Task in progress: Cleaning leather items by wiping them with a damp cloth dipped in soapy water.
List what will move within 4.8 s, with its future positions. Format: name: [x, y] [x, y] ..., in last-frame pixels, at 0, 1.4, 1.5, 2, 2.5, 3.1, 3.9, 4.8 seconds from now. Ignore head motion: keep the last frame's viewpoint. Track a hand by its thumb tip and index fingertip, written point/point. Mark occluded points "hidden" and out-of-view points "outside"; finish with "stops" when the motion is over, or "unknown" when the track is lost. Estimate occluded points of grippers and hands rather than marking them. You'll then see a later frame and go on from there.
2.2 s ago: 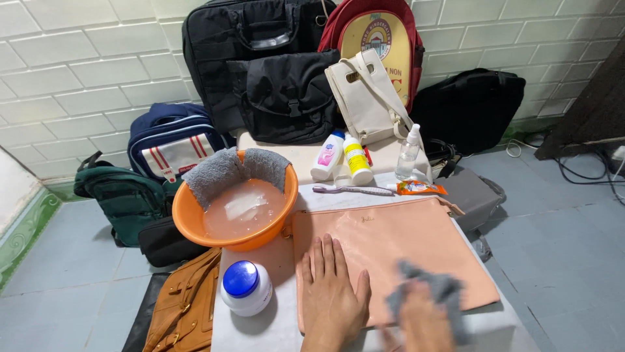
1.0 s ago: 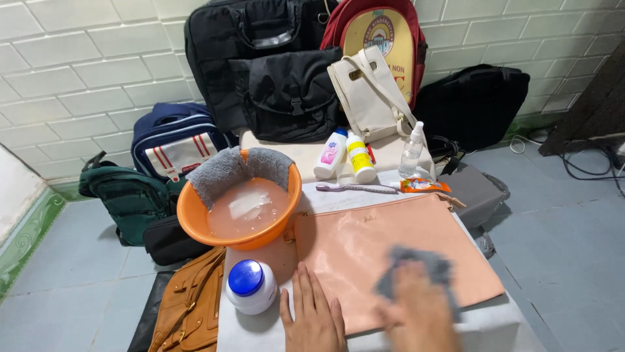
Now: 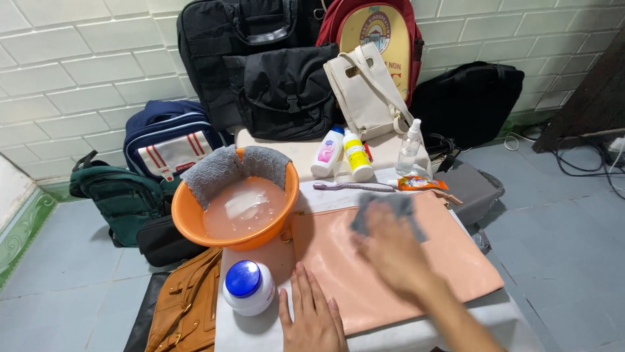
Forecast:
grey and pink cleaning cloth: [387, 215] [385, 295] [376, 308] [366, 266] [382, 239] [411, 212] [364, 263] [453, 263]
right hand: [355, 240]/[369, 208] [353, 339]/[360, 290] [376, 344]/[357, 313] [336, 305]/[343, 265] [351, 278]/[352, 266] [383, 244]/[381, 229] [338, 302]/[341, 272] [437, 297]/[449, 259]

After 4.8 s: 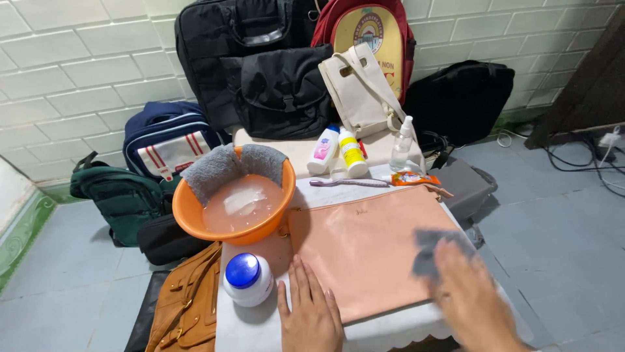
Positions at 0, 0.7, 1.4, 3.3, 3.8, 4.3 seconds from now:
grey and pink cleaning cloth: [442, 254] [465, 268] [548, 285] [318, 328] [387, 290] [405, 257]
flat pink and black leather pouch: [383, 252] [383, 252] [383, 252] [404, 278] [391, 273] [387, 273]
right hand: [427, 287]/[439, 250] [440, 288]/[457, 267] [591, 279]/[594, 281] [331, 339]/[318, 319] [400, 272]/[384, 278] [419, 230]/[399, 240]

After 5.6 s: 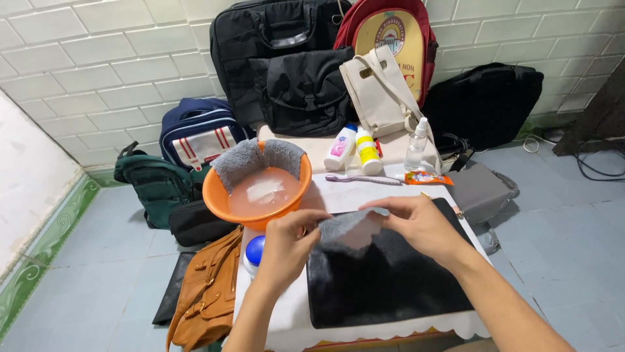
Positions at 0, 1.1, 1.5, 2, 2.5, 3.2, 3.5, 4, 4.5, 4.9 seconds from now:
grey and pink cleaning cloth: [350, 231] [339, 280] [316, 240] [317, 265] [311, 224] [326, 275] [314, 241] [322, 284] [398, 269] [343, 302]
left hand: [318, 234]/[330, 217] [331, 316]/[316, 301] [339, 322]/[316, 301] [332, 319]/[319, 306] [342, 323]/[317, 304] [338, 325]/[300, 298] [337, 327]/[291, 299] [316, 326]/[283, 297] [340, 333]/[309, 296] [310, 323]/[311, 298]
right hand: [373, 215]/[364, 205] [324, 335]/[325, 289] [302, 267]/[307, 234] [303, 306]/[300, 268] [291, 243]/[299, 217] [312, 308]/[313, 272] [296, 267]/[303, 242] [303, 323]/[309, 283] [386, 289]/[394, 264] [332, 341]/[329, 306]

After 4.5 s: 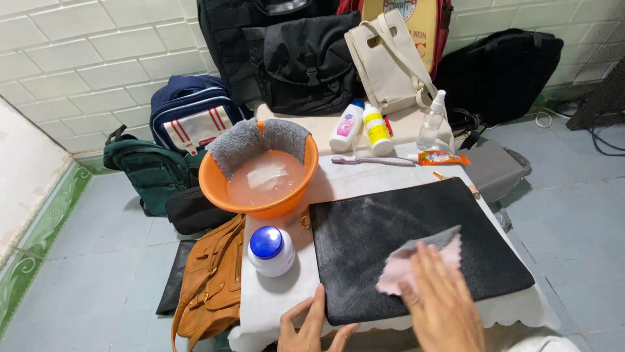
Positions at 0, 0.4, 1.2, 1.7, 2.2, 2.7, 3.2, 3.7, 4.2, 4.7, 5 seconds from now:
grey and pink cleaning cloth: [420, 262] [359, 297] [352, 298] [335, 239] [341, 254] [336, 282] [318, 222] [355, 303] [342, 289] [365, 257] [350, 212]
left hand: [356, 329]/[321, 291] [323, 319]/[324, 293] [329, 320]/[323, 301] [346, 326]/[326, 295] [347, 328]/[326, 298] [322, 315]/[321, 303] [347, 319]/[325, 296] [323, 304]/[323, 291] [322, 302]/[312, 285] [362, 320]/[330, 292] [367, 318]/[331, 290]
right hand: [408, 285]/[414, 255] [348, 340]/[344, 303] [352, 330]/[332, 304] [313, 270]/[326, 233] [321, 280]/[330, 243] [319, 324]/[323, 282] [296, 244]/[310, 224] [342, 321]/[337, 314] [331, 324]/[323, 302] [346, 290]/[358, 254] [331, 235]/[344, 207]

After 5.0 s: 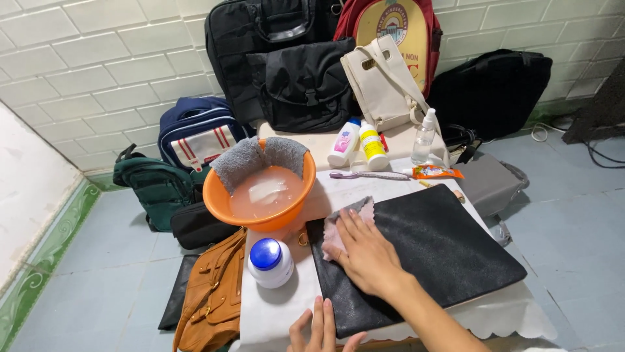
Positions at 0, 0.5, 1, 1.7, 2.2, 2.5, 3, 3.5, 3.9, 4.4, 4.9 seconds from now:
grey and pink cleaning cloth: [347, 225] [346, 276] [349, 263] [368, 219] [364, 247] [376, 263] [378, 209] [387, 242] [372, 209] [373, 230] [379, 263]
left hand: [366, 331]/[329, 303] [334, 319]/[332, 313] [329, 312]/[327, 304] [353, 316]/[332, 292] [346, 298]/[323, 270] [346, 291]/[327, 253] [357, 236]/[345, 213] [351, 237]/[342, 217] [347, 241]/[345, 218] [350, 241]/[339, 219] [346, 241]/[337, 218]
right hand: [328, 247]/[341, 220] [329, 315]/[335, 275] [325, 302]/[340, 264] [348, 239]/[362, 217] [338, 273]/[353, 242] [362, 296]/[364, 268] [363, 231]/[367, 206] [378, 273]/[372, 249] [362, 232]/[357, 212] [363, 249]/[359, 225] [363, 287]/[363, 257]

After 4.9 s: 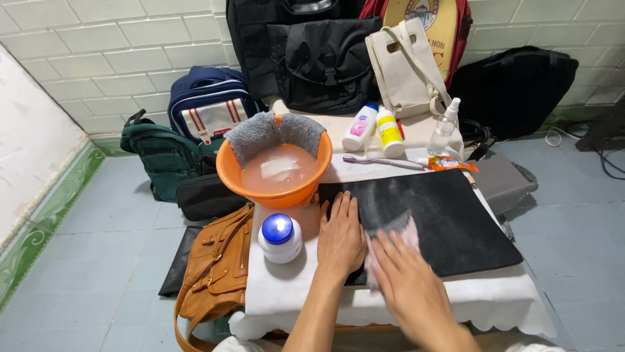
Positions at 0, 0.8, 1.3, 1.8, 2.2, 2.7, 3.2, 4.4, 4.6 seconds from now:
grey and pink cleaning cloth: [392, 247] [386, 235] [374, 192] [406, 261] [381, 195] [400, 263] [393, 201] [441, 184] [396, 197]
right hand: [374, 270]/[375, 241] [370, 258]/[363, 234] [358, 208]/[358, 192] [392, 288]/[392, 258] [370, 208]/[370, 188] [389, 297]/[388, 263] [380, 220]/[382, 196] [427, 192]/[433, 178] [383, 208]/[383, 185]

